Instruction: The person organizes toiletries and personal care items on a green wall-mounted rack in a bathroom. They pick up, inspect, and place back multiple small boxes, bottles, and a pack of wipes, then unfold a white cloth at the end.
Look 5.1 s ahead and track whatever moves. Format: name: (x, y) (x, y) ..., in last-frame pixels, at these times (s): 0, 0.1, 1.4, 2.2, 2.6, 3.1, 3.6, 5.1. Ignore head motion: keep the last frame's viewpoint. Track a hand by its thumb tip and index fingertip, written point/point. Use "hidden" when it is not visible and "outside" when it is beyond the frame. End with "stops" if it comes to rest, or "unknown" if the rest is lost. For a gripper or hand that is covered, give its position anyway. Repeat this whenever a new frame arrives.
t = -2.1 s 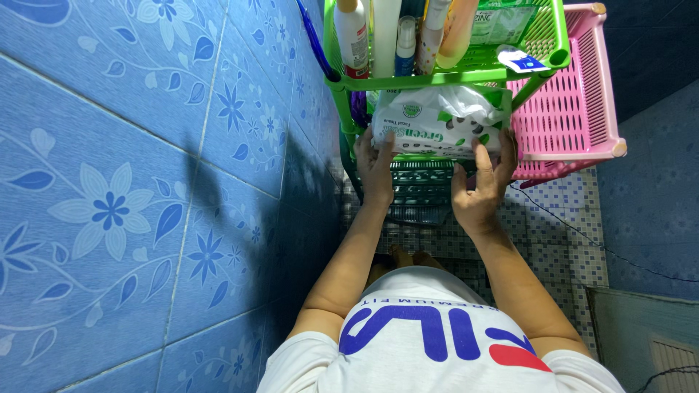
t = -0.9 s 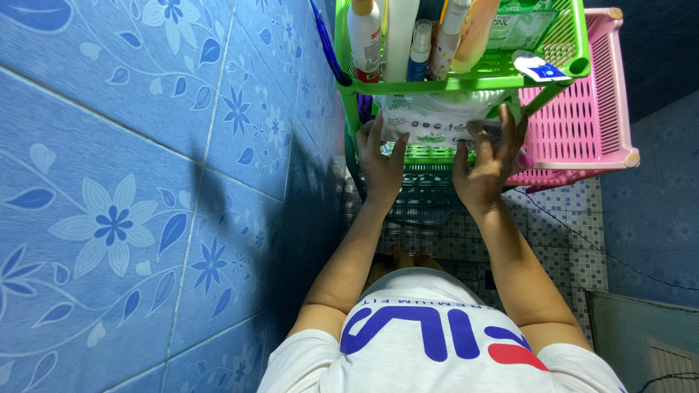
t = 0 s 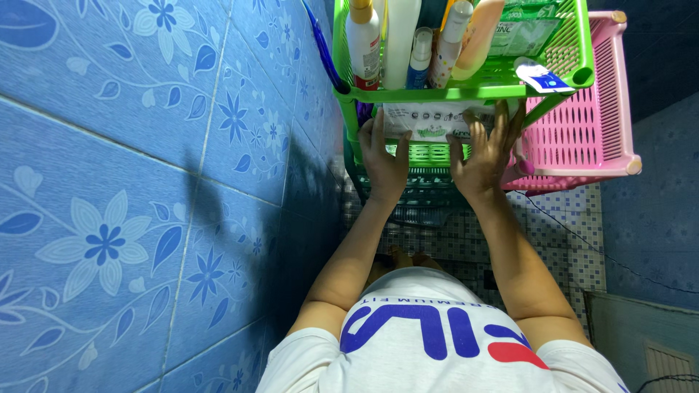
left hand: (408, 135)/(380, 110) (408, 135)/(381, 110) (418, 142)/(403, 121) (417, 147)/(403, 130) (416, 149)/(404, 132) (415, 151)/(405, 137) (413, 150)/(405, 139) (418, 155)/(406, 141)
right hand: (450, 134)/(469, 118) (449, 132)/(468, 116) (444, 148)/(444, 131) (433, 131)/(468, 90) (428, 136)/(460, 92) (430, 140)/(454, 95) (432, 141)/(451, 96) (461, 131)/(469, 115)

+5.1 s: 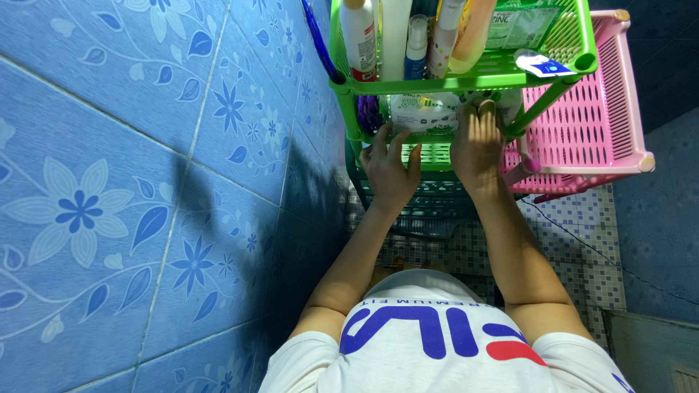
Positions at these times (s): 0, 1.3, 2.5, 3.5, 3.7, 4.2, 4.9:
white cloth: hidden hidden (373, 152) (373, 152) (374, 153) (378, 157) (383, 162)
left hand: (418, 146)/(406, 132) (384, 140)/(373, 114) (390, 179)/(390, 166) (372, 170)/(371, 160) (375, 169)/(371, 156) (375, 164)/(372, 153) (387, 178)/(382, 160)
right hand: (463, 123)/(471, 106) (385, 153)/(381, 123) (415, 178)/(411, 155) (382, 180)/(377, 163) (378, 178)/(374, 158) (376, 170)/(374, 153) (396, 176)/(388, 159)

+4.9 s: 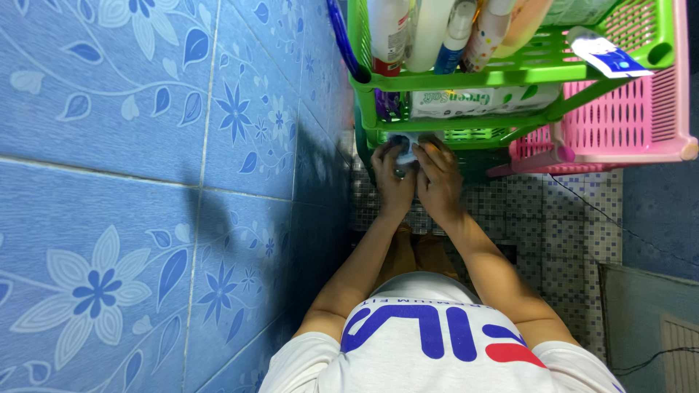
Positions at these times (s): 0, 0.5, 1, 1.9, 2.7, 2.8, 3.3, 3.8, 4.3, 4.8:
white cloth: (407, 148) (447, 164) (528, 215) (669, 327) (622, 282) (627, 291) (614, 309) (566, 260) (575, 244) (598, 260)
left hand: (410, 164)/(404, 144) (441, 176)/(439, 160) (518, 206)/(512, 166) (650, 274)/(653, 270) (638, 280)/(637, 226) (648, 286)/(667, 233) (631, 265)/(606, 260) (544, 231)/(524, 232) (501, 202)/(493, 205) (549, 219)/(563, 209)
right hand: (423, 164)/(414, 146) (460, 179)/(462, 159) (540, 201)/(542, 190) outside (660, 218)/(668, 211) (647, 230)/(662, 223) (652, 257)/(657, 252) (651, 213)/(642, 210) outside (686, 201)/(695, 201)

